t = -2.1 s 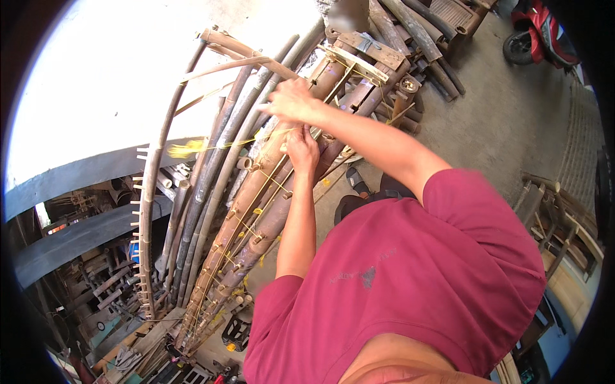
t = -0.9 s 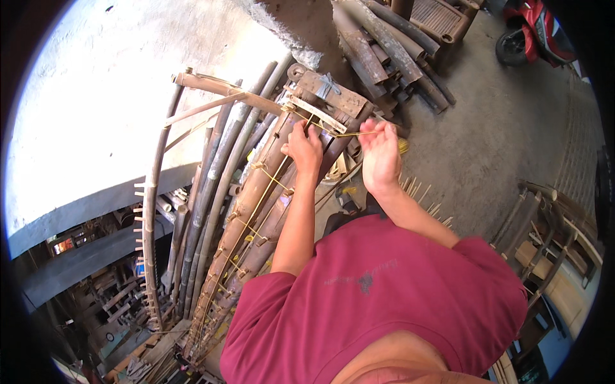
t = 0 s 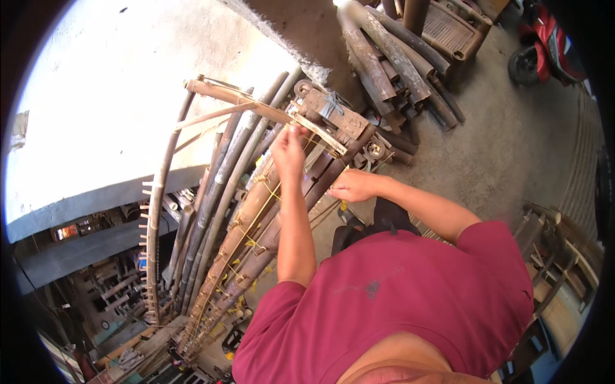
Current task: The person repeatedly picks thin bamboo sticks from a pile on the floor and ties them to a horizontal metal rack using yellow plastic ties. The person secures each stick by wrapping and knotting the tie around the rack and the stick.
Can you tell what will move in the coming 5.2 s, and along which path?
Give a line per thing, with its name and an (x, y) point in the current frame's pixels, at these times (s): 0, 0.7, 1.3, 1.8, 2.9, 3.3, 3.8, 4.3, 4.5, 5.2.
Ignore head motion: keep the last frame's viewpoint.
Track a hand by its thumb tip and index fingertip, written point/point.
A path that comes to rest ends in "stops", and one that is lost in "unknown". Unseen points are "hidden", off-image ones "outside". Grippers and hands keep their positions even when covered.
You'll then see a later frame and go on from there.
yellow plastic tie: (319, 150) (311, 136) (311, 136) (311, 136) hidden hidden hidden hidden hidden hidden
yellow plastic tie: (252, 235) (252, 235) (191, 225) (253, 233) (246, 241) (246, 241) (246, 241) (246, 241) (246, 241) hidden
yellow plastic tie: hidden hidden hidden hidden (234, 283) (230, 271) stops
yellow plastic tie: hidden hidden hidden hidden (218, 294) (221, 301) (225, 310) (243, 333) (220, 296) (211, 303)
left hand: (293, 126)/(299, 126) (238, 223)/(238, 218) (248, 231)/(251, 225) (221, 196)/(222, 193) (233, 254)/(236, 252) (215, 229)/(218, 225) (226, 278)/(224, 273) (223, 276)/(225, 272) (203, 266)/(207, 263) (219, 291)/(217, 287)
right hand: (334, 194)/(348, 195) (283, 253)/(282, 255) (209, 241)/(223, 244) (282, 262)/(290, 260) (247, 297)/(257, 294) (255, 292)/(259, 288) (199, 298)/(203, 301) (233, 313)/(242, 310) (240, 305)/(249, 304) (202, 310)/(201, 312)

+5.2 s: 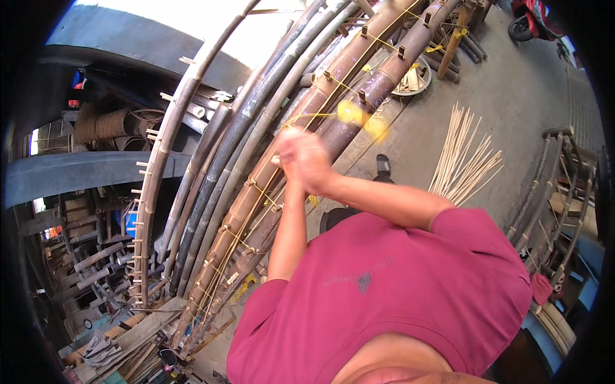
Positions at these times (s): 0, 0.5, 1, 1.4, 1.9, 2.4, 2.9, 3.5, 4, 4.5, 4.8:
yellow plastic tie: (354, 115) (359, 216) (296, 139) (301, 136) (308, 131) (308, 131) hidden hidden hidden hidden hidden
yellow plastic tie: (265, 195) (265, 195) (254, 193) (244, 191) (234, 189) (262, 190) (268, 189) (268, 189) hidden hidden hidden
yellow plastic tie: hidden hidden hidden hidden (237, 242) (237, 242) (237, 242) (278, 258) (245, 228) (217, 274) (217, 274)
left hand: (306, 140)/(298, 138) (296, 139)/(297, 140) (269, 110)/(268, 110) (266, 192)/(263, 182) (264, 186)/(268, 182) (231, 152)/(237, 149) (240, 228)/(238, 222) (239, 225)/(244, 223) (218, 194)/(220, 190) (210, 303)/(205, 304) (197, 313)/(195, 311)
right hand: (294, 133)/(288, 143) (308, 178)/(322, 177) (321, 194)/(322, 190) (307, 185)/(297, 193) (222, 178)/(239, 185) (288, 234)/(301, 232) (270, 239)/(264, 239) (222, 261)/(237, 259) (270, 266)/(279, 263) (236, 298)/(229, 290) (252, 290)/(248, 282)

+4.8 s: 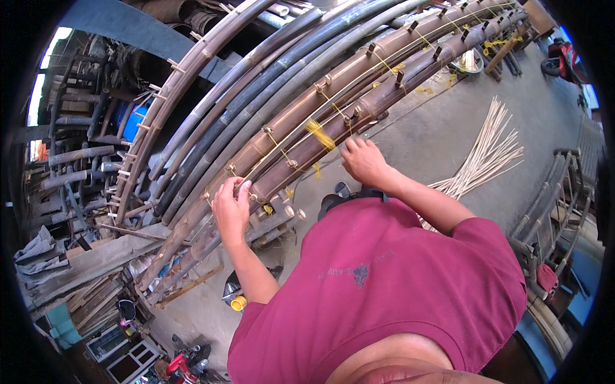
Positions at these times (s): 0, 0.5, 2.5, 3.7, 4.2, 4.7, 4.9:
yellow plastic tie: (280, 147) hidden (160, 113) (280, 147) stops
yellow plastic tie: hidden hidden (242, 182) (242, 182) (168, 179) (242, 183) (246, 182)
left hand: (247, 184)/(241, 183) (295, 133)/(290, 124) (279, 144)/(274, 139) (239, 175)/(238, 172) (245, 176)/(248, 174) (222, 146)/(231, 146) (226, 134)/(227, 132)
right hand: (350, 161)/(347, 149) (370, 142)/(372, 140) (230, 131)/(233, 138) (272, 204)/(268, 208) (212, 155)/(231, 148) (255, 222)/(268, 223) (265, 220)/(276, 218)

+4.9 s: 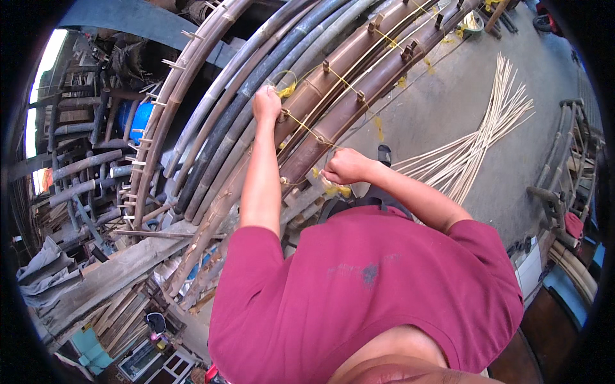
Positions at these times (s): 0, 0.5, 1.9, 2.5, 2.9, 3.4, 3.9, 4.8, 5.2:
thin bamboo stick: hidden hidden hidden hidden hidden hidden hidden (517, 17) (450, 3)
left hand: (271, 84)/(269, 84) (277, 165)/(275, 161) (301, 89)/(295, 87) (296, 92)/(286, 92) (484, 53)/(474, 52) (466, 88)/(455, 85) (468, 93)/(456, 88) (510, 32)/(505, 32) (432, 10)/(424, 18)
right hand: (327, 172)/(338, 169) (291, 160)/(284, 165) (374, 158)/(371, 155) (444, 124)/(439, 125) (467, 118)/(464, 120) (473, 152)/(470, 153) (479, 156)/(479, 157) unknown

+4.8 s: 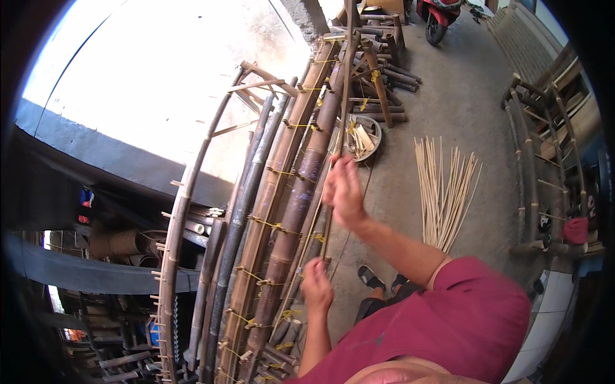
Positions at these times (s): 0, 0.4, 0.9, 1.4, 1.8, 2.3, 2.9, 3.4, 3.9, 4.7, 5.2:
thin bamboo stick: (327, 216) (265, 262) (282, 172) (300, 124) (306, 115) (311, 108) (283, 238) stops
yellow plastic tie: hidden hidden hidden (323, 67) (323, 67) (332, 65) (310, 61) (321, 64) stops
yellow plastic tie: hidden hidden hidden hidden hidden hidden hidden (333, 55) (350, 43) (339, 39) (335, 36)
left hand: (320, 265)/(322, 260) (237, 324)/(239, 329) (263, 185)/(258, 183) (313, 87)/(310, 89) (320, 80)/(318, 84) (324, 77)/(320, 79) (322, 74)/(321, 77) (292, 68)/(295, 71) (334, 54)/(330, 57) (321, 46)/(323, 49) (284, 71)/(280, 76)
right hand: (339, 164)/(332, 164) (277, 268)/(274, 266) (367, 178)/(365, 183) (388, 98)/(386, 102) (364, 88)/(363, 93) (346, 63)/(343, 68) (294, 61)/(303, 69) (348, 75)/(356, 77) (359, 44)/(356, 45) (355, 55)/(362, 60) (356, 76)/(356, 78)

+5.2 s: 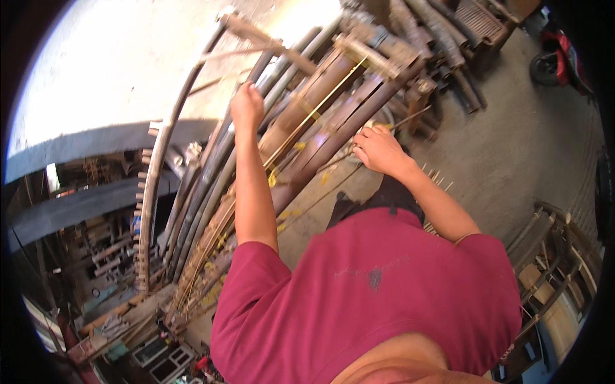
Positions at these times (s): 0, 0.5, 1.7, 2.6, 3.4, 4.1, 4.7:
yellow plastic tie: (361, 75) (347, 83) hidden hidden hidden hidden hidden
yellow plastic tie: hidden (243, 117) (270, 168) (270, 168) (270, 168) (270, 168) hidden
yellow plastic tie: hidden hidden hidden hidden (130, 232) (227, 234) (228, 227)
yellow plastic tie: hidden hidden hidden hidden (204, 260) (191, 251) (179, 243)
left hand: (256, 87)/(253, 88) (276, 165)/(270, 156) (241, 198)/(236, 191) (216, 175)/(221, 171) (225, 225)/(228, 218) (204, 199)/(207, 195) (213, 249)/(211, 245)
right hand: (356, 153)/(358, 149) (230, 172)/(231, 180) (269, 221)/(265, 224) (263, 246)/(273, 244) (188, 227)/(199, 223) (246, 265)/(252, 262) (179, 266)/(181, 268)

